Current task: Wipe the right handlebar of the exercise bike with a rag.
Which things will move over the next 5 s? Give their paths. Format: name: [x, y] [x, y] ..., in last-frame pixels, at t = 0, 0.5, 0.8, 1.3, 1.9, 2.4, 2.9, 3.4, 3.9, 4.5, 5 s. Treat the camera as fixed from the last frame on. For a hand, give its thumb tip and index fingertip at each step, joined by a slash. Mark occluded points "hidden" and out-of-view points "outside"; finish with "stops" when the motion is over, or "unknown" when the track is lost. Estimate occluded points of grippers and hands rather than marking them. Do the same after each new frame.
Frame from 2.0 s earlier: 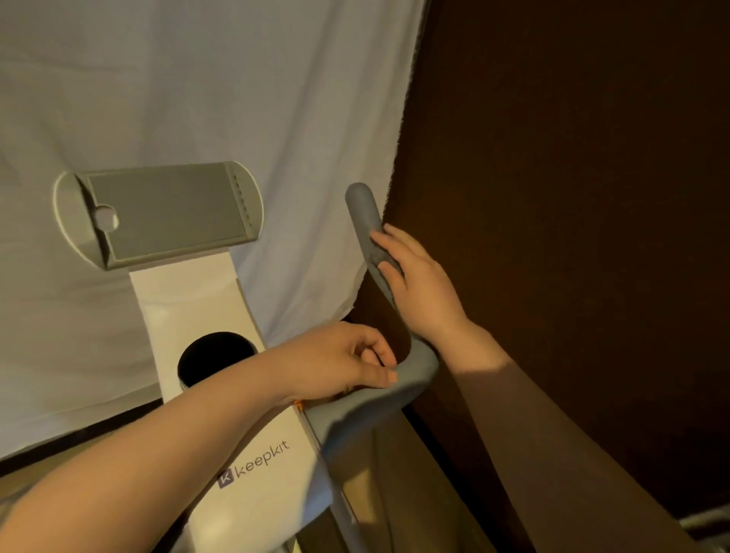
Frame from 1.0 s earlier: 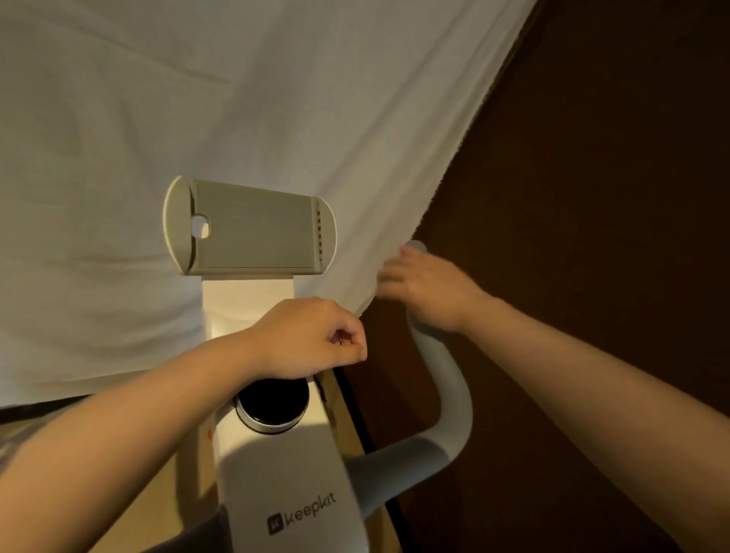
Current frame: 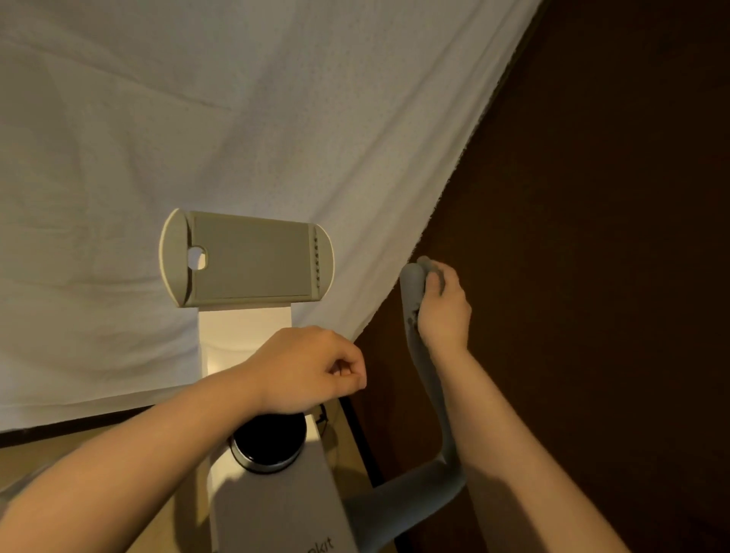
gray rag: [424, 285] [433, 333] [428, 344] [426, 344] [457, 399] [474, 417] [468, 471] [430, 468] [385, 495] [429, 468] [483, 421]
left hand: [367, 375]/[369, 386] [367, 375]/[367, 385] [366, 373]/[367, 385] [363, 373]/[365, 385] [363, 373]/[365, 384] [371, 386]/[377, 397] [384, 482]/[385, 489] [379, 552]/[357, 508] outside/[348, 503] [389, 480]/[355, 482] [423, 450]/[424, 451]
right hand: [434, 273]/[426, 261] [436, 282]/[420, 290] [435, 289]/[424, 299] [422, 297]/[419, 310] [432, 365]/[446, 392] [466, 399]/[486, 395] [454, 454]/[496, 437] [430, 446]/[412, 433] [382, 477]/[368, 457] [422, 459]/[414, 436] [483, 415]/[496, 402]

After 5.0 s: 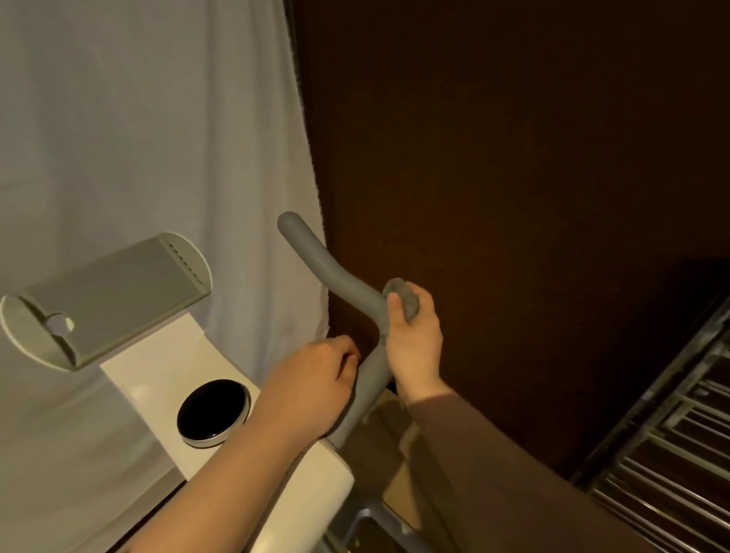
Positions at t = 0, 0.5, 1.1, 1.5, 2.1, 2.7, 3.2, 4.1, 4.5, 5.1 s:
gray rag: [400, 300] [410, 315] [366, 285] [366, 282] [304, 232] [281, 229] [293, 217] [286, 208] [298, 214] [280, 211]
left hand: [356, 349]/[363, 350] [359, 351]/[366, 357] [359, 351]/[365, 363] [359, 356]/[368, 366] [278, 309]/[291, 309] [281, 307]/[292, 308] [280, 309]/[291, 310] stops
right hand: [395, 296]/[404, 280] [401, 300]/[410, 299] [357, 294]/[360, 261] [359, 282]/[364, 262] [293, 243]/[301, 198] [266, 237]/[258, 221] [276, 204]/[279, 204] [274, 217]/[276, 191] [280, 201]/[289, 202] [272, 210]/[272, 215]

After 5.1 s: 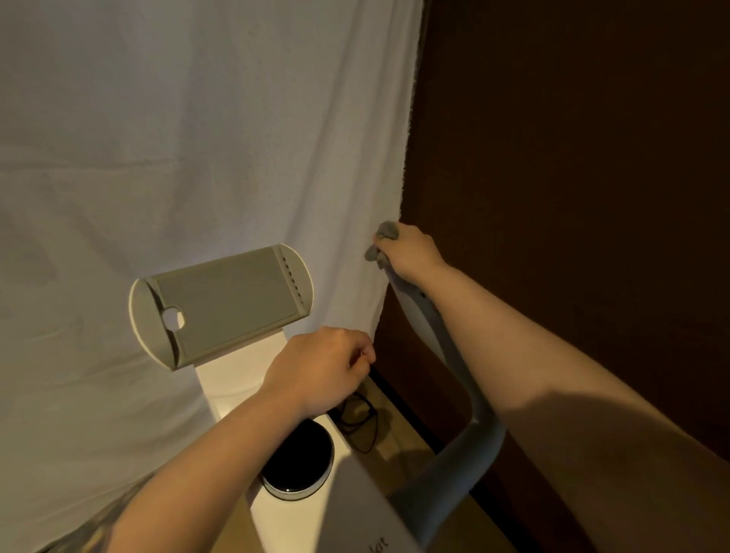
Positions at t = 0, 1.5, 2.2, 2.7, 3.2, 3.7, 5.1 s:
gray rag: [384, 241] [481, 353] [474, 392] [415, 474] [445, 445] [421, 485] [458, 439]
left hand: [368, 352]/[377, 356] [396, 372]/[408, 375] [430, 452]/[429, 461] [406, 540]/[404, 472] [379, 549]/[379, 451] outside/[378, 456] [446, 427]/[466, 419]
right hand: [378, 238]/[374, 242] [469, 342]/[472, 339] [471, 404]/[483, 370] [391, 480]/[391, 458] [437, 431]/[440, 436] [409, 491]/[404, 460] [524, 401]/[467, 393]

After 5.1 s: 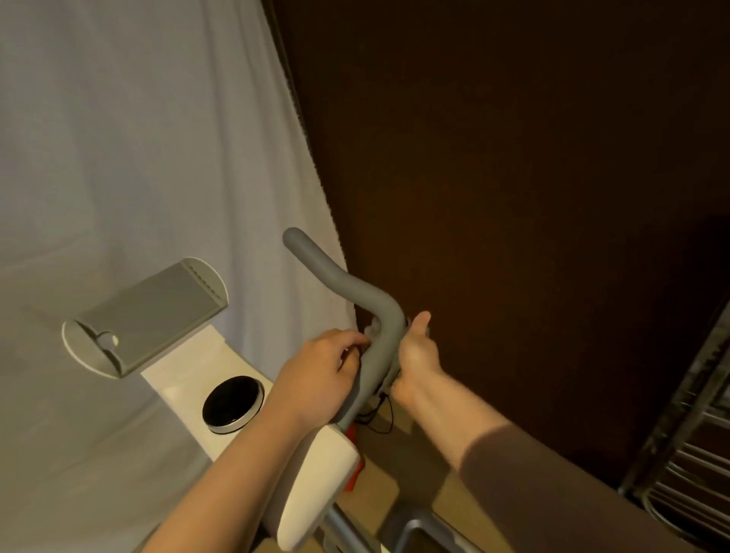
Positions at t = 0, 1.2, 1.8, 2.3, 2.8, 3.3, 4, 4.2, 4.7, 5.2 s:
gray rag: [388, 359] [351, 271] [332, 269] [297, 241] [296, 241] [290, 245] [280, 235] [293, 242] [293, 231] [344, 276]
left hand: [354, 346]/[373, 336] [322, 343]/[335, 345] [309, 327]/[322, 330] stops
right hand: [422, 308]/[389, 323] [340, 284]/[346, 262] [321, 255]/[329, 241] [293, 255]/[287, 222] [281, 244]/[286, 226] [278, 245]/[275, 235] [261, 247]/[273, 242] [254, 231]/[269, 237] [272, 233]/[287, 236] [297, 250]/[327, 270]

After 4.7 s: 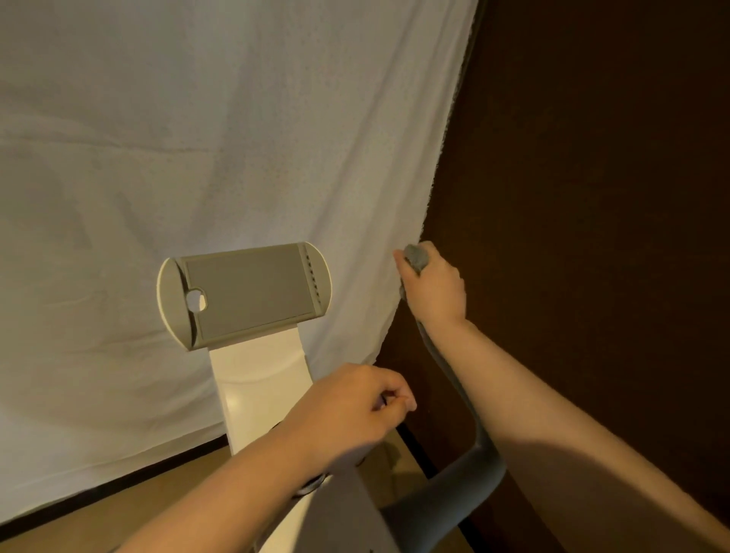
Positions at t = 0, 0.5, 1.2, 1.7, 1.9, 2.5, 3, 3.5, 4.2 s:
gray rag: [415, 259] [448, 337] [485, 375] [428, 247] [418, 276] [409, 292] [422, 296] [410, 275] [415, 259]
right hand: [395, 251]/[404, 260] [421, 290]/[423, 314] [461, 355]/[466, 381] [409, 236]/[416, 230] [394, 284]/[414, 250] [413, 255]/[422, 244] [414, 272]/[429, 262] [405, 248]/[408, 244] [395, 257]/[402, 256]

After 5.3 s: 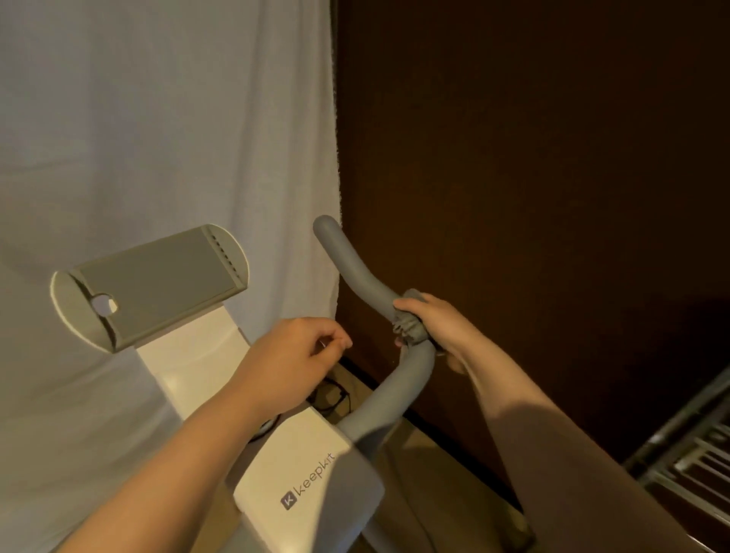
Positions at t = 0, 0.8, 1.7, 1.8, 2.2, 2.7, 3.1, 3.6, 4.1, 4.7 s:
gray rag: [411, 322] [406, 330] [378, 372] [371, 375] [368, 396] [430, 334] [451, 330] [440, 334] [434, 358] [415, 317]
left hand: [342, 338]/[356, 345] [338, 354]/[355, 359] [293, 411]/[332, 392] [301, 410]/[337, 399] [332, 376]/[336, 382] [338, 375]/[352, 370] [388, 377]/[395, 369] stops
right hand: [392, 296]/[396, 298] [398, 306]/[410, 288] [356, 369]/[357, 357] [354, 364]/[356, 359] [351, 386]/[354, 370] [416, 327]/[424, 309] [445, 325]/[456, 321] [423, 317]/[437, 318] [419, 337]/[441, 347] [400, 306]/[418, 296]

